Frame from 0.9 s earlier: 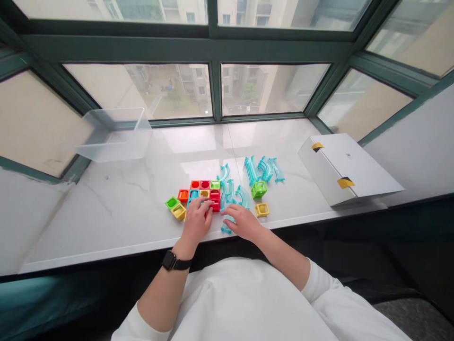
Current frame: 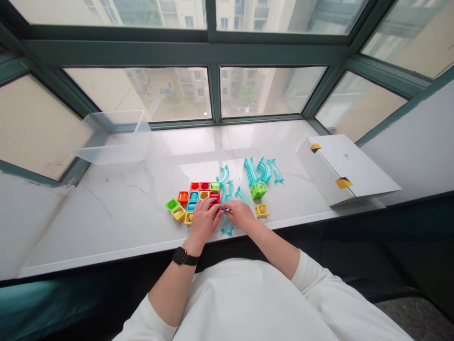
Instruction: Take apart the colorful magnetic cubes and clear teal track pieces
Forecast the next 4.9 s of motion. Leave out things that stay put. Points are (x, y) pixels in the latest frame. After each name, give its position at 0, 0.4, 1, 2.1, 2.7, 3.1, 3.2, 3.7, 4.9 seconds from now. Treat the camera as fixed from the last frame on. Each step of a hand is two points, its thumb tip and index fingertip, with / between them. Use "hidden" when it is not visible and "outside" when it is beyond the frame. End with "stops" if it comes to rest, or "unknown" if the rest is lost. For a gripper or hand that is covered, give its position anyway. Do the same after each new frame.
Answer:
clear teal straight track: (227, 193) (225, 191) (214, 203) (219, 217) (222, 215) (229, 215) (229, 214) (230, 211) (284, 168)
left hand: (221, 211)/(223, 207) (219, 209)/(222, 205) (217, 206)/(210, 193) (202, 195)/(214, 212) (221, 211)/(213, 205) (220, 209)/(214, 216) (217, 207)/(219, 210) (207, 201)/(215, 191) (216, 203)/(213, 194)
right hand: (226, 211)/(222, 211) (228, 208)/(225, 207) (226, 223)/(220, 228) (230, 226)/(236, 234) (231, 217)/(245, 227) (239, 215)/(243, 222) (242, 215)/(242, 221) (248, 224)/(242, 210) (285, 182)/(291, 178)

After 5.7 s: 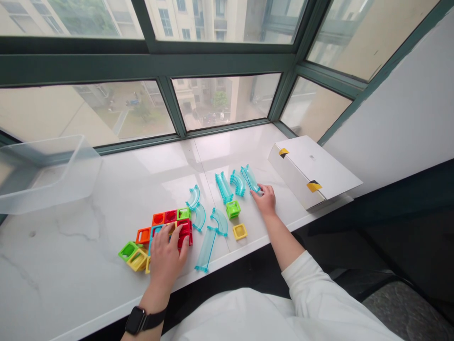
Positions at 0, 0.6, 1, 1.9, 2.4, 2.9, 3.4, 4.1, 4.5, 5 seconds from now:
right hand: (252, 191)/(257, 185) (252, 191)/(257, 185) (253, 191)/(257, 185) (252, 193)/(258, 184) (252, 193)/(257, 184) (252, 193)/(257, 184) (261, 199)/(266, 192) (209, 261)/(204, 254) (209, 254)/(209, 260) (209, 262)/(210, 257)

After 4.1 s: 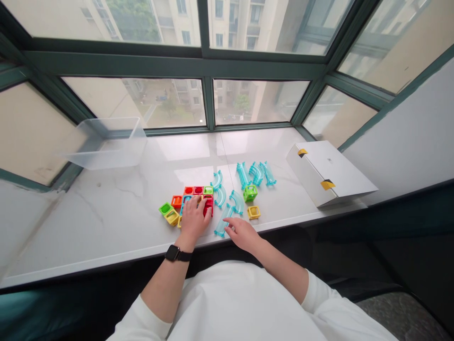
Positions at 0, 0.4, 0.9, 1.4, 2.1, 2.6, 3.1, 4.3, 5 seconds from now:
clear teal straight track: (223, 222) (225, 220) (227, 218) (220, 218) (218, 219) (220, 209) (222, 207) (244, 175) (252, 165)
left hand: (209, 208)/(207, 199) (209, 208)/(208, 199) (207, 208)/(209, 202) (220, 208)/(214, 198) (202, 195)/(206, 201) (229, 214)/(225, 207) (219, 209)/(220, 204) (248, 177)/(247, 173) (240, 182)/(240, 174)
right hand: (226, 228)/(222, 222) (228, 221)/(226, 227) (227, 226)/(227, 224) (227, 228)/(223, 220) (223, 228)/(221, 233) (228, 222)/(224, 223) (228, 222)/(225, 222) (249, 194)/(249, 183) (258, 177)/(256, 175)

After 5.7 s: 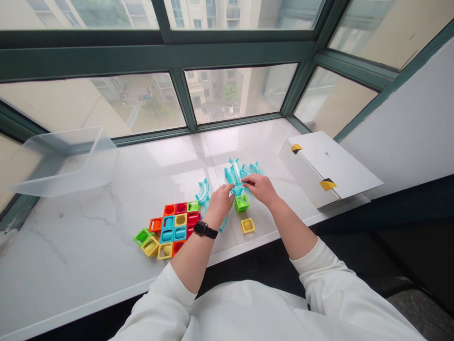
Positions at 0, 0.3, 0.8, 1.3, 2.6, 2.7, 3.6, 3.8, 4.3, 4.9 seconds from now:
clear teal curved track: (223, 224) (223, 224) (223, 224) (223, 224) (223, 224) (223, 224) (221, 216) (222, 217) (219, 222) (206, 227)
left hand: (233, 195)/(236, 187) (233, 195)/(235, 188) (233, 194)/(235, 189) (234, 193)/(235, 189) (228, 194)/(228, 190) (221, 195)/(221, 191) (197, 227)/(199, 219) (197, 227)/(199, 219) (195, 227)/(198, 219) (207, 240)/(206, 236)
right hand: (244, 184)/(240, 183) (243, 186)/(240, 185) (243, 187)/(238, 187) (243, 187)/(238, 188) (252, 185)/(247, 178) (251, 187)/(246, 181) (219, 240)/(220, 225) (218, 237)/(221, 224) (226, 242)/(222, 232) (217, 260)/(205, 242)

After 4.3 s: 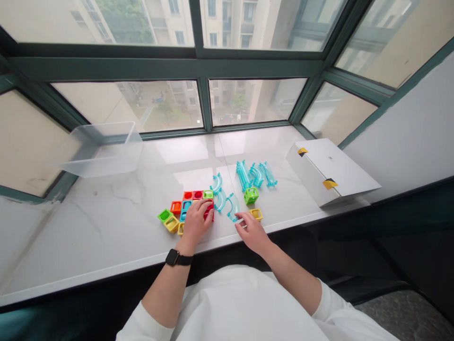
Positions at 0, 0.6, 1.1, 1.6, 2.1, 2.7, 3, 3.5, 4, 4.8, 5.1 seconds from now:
clear teal curved track: (233, 207) (224, 206) (228, 206) (230, 213) (229, 215) (236, 214) (246, 201) (264, 180) (264, 169) (260, 170) (260, 170)
left hand: (211, 210)/(214, 204) (223, 218)/(221, 216) (229, 221)/(224, 228) (226, 215)/(222, 211) (223, 212)/(218, 222) (227, 208)/(224, 216) (236, 198)/(235, 193) (263, 189)/(260, 179) (260, 180)/(266, 178) (257, 176)/(260, 174) (258, 175)/(261, 174)
right hand: (237, 224)/(234, 216) (231, 234)/(223, 217) (231, 225)/(231, 228) (236, 224)/(239, 231) (241, 216)/(246, 225) (250, 219)/(246, 210) (259, 216)/(256, 201) (268, 197)/(271, 182) (266, 182)/(266, 178) (267, 176)/(262, 175) (267, 177)/(262, 176)

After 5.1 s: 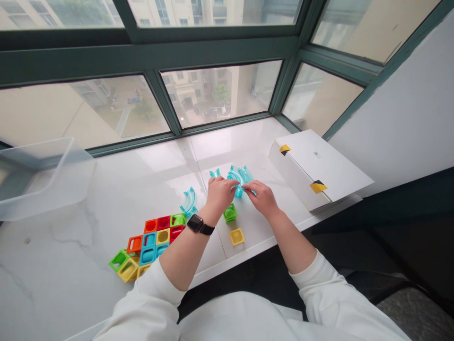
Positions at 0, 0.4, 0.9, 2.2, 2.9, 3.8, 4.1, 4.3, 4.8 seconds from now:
clear teal curved track: (195, 222) (195, 222) (195, 222) (195, 222) (195, 222) (195, 222) (195, 225) (197, 227) (193, 239)
left hand: (235, 187)/(239, 185) (235, 188)/(238, 185) (235, 188)/(239, 186) (233, 188)/(238, 186) (212, 193)/(213, 183) (177, 248)/(175, 233) (177, 248)/(174, 233) (177, 248)/(175, 233) (170, 253)/(169, 236)
right hand: (245, 189)/(240, 188) (245, 189)/(240, 189) (245, 190)/(239, 189) (246, 191)/(238, 188) (251, 194)/(245, 185) (201, 244)/(194, 232) (199, 238)/(195, 233) (201, 239)/(198, 237) (199, 254)/(200, 253)

